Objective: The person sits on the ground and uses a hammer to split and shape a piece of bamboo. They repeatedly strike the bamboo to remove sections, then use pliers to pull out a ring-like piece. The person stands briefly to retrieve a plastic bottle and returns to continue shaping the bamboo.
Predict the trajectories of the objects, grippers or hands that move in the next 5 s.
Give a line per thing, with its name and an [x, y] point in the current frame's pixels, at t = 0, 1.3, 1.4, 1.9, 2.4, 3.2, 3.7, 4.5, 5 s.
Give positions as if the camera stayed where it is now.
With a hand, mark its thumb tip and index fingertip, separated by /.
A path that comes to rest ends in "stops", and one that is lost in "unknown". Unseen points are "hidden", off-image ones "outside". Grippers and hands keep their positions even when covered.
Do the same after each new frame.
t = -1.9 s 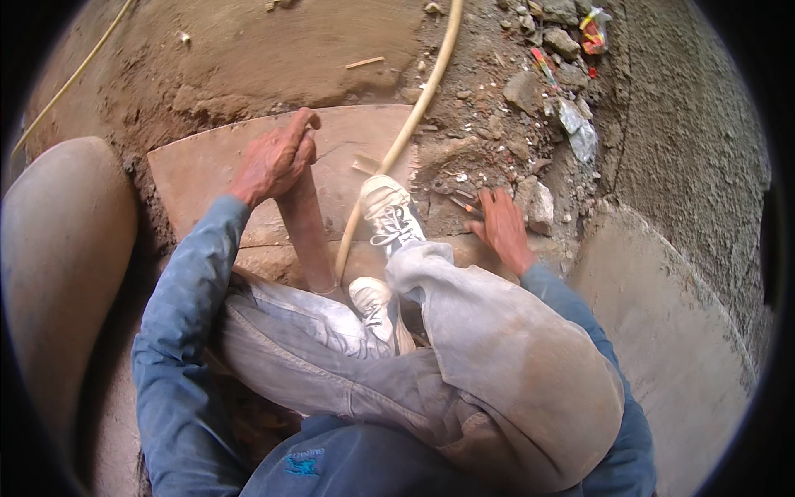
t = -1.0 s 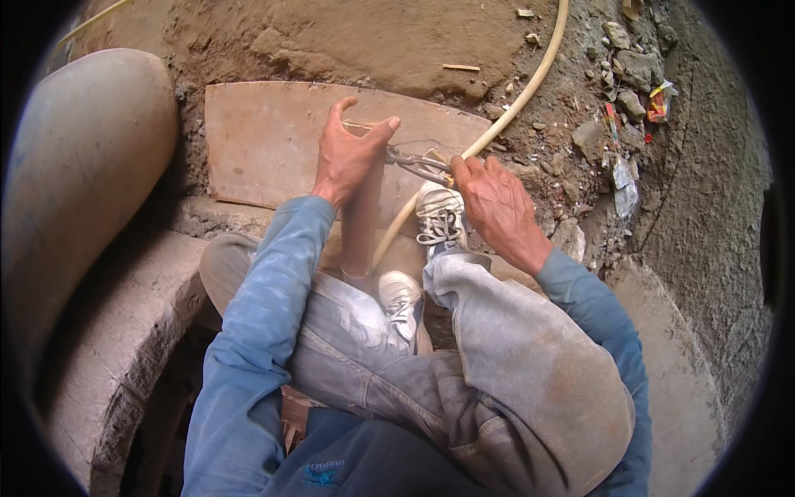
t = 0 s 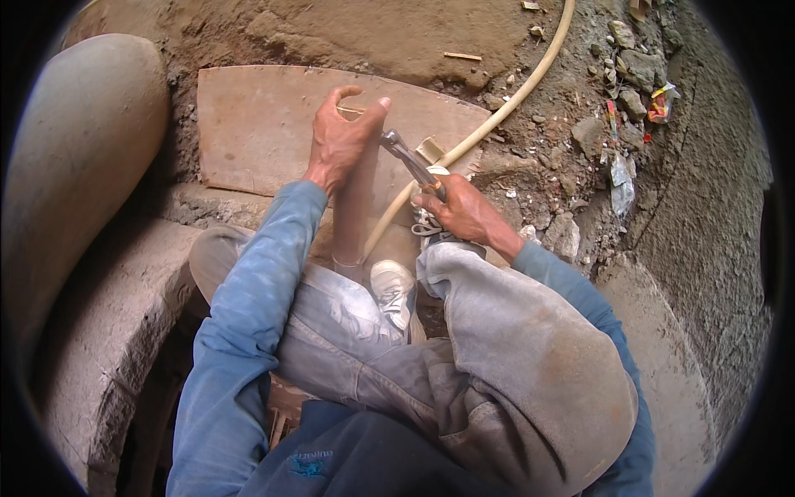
long brown bamboo pole: [353, 209] [359, 193] [358, 194] [358, 195] [352, 189] stops
metal pincer pliers with dark grips: [420, 171] [439, 153] [436, 149] [417, 168] [426, 165] [432, 179] [445, 175] [446, 156] [453, 156]
left hand: [388, 105]/[363, 94] [343, 107]/[375, 119] [349, 109]/[376, 119] [359, 108]/[371, 127] [396, 167]/[393, 182] [435, 141]/[448, 149] [432, 127]/[444, 146] [425, 122]/[446, 125] [432, 113]/[444, 128]
right hand: [415, 197]/[429, 197] [454, 184]/[455, 166] [459, 179]/[454, 158] [420, 198]/[431, 204] [436, 197]/[438, 204] [438, 209]/[434, 182] [469, 195]/[477, 183] [480, 198]/[482, 187] [486, 182]/[490, 161]

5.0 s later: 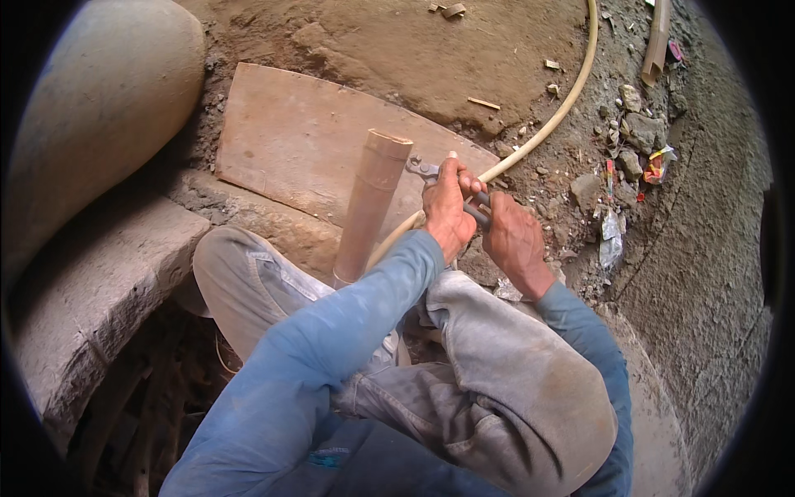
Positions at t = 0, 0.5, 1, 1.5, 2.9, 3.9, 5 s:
long brown bamboo pole: [369, 209] [369, 209] [373, 189] [375, 205] [373, 208] [368, 218] [373, 206]
metal pincer pliers with dark grips: [462, 194] [461, 198] [467, 200] [440, 206] [452, 209] [449, 207] [447, 216]
left hand: [450, 151]/[459, 167] [447, 157]/[458, 175] [387, 206]/[348, 168] [387, 221]/[386, 188] [388, 218]/[390, 186] [399, 216]/[394, 178] [398, 212]/[392, 171]
right hand: [488, 222]/[495, 204] [469, 227]/[476, 212] [470, 244]/[469, 218] [473, 239]/[466, 206] [481, 235]/[481, 197] [482, 226]/[477, 202] [481, 244]/[470, 220]

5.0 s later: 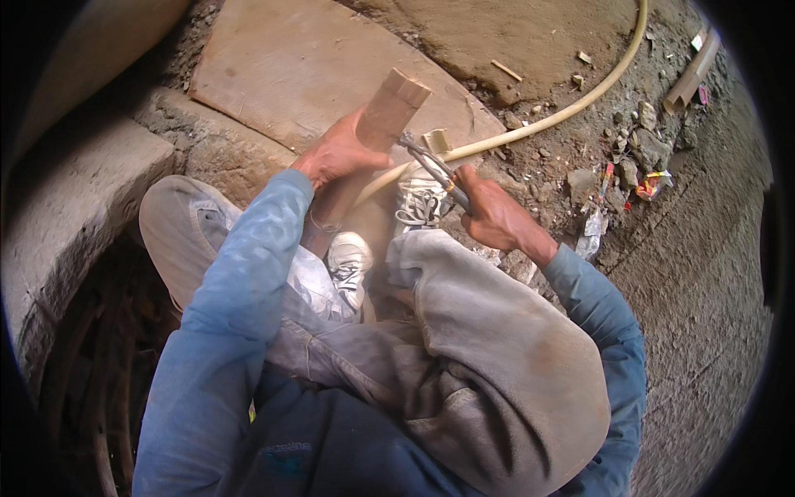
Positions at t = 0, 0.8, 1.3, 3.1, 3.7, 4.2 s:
long brown bamboo pole: [366, 149] [393, 125] [400, 119] [414, 132] [402, 122] [328, 271]
metal pincer pliers with dark grips: [440, 174] [451, 169] [488, 125] [547, 176] [565, 122] hidden
left hand: [390, 161]/[388, 115] [422, 144]/[385, 111] [424, 129]/[392, 105] [428, 148]/[392, 98] [419, 141]/[386, 94] [371, 341]/[266, 183]
right hand: [470, 211]/[464, 184] [462, 213]/[466, 172] [486, 156]/[493, 114] [528, 198]/[553, 175] [536, 233]/[550, 202] [542, 415]/[544, 391]

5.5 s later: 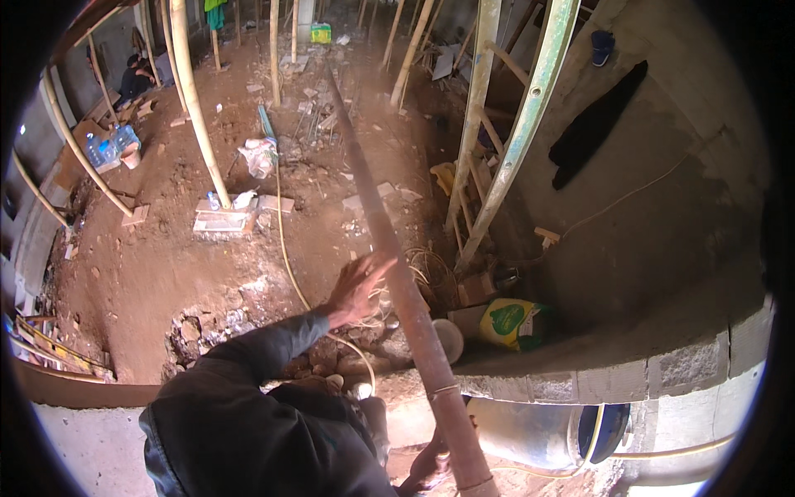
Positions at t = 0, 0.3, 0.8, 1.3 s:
long brown bamboo pole: [397, 280] [458, 220] [467, 26] outside
left hand: [376, 297]/[393, 259] [437, 235]/[439, 187] [423, 43]/outside outside
right hand: [444, 432]/[466, 431] [562, 390]/[600, 384] [550, 103]/[652, 95] outside

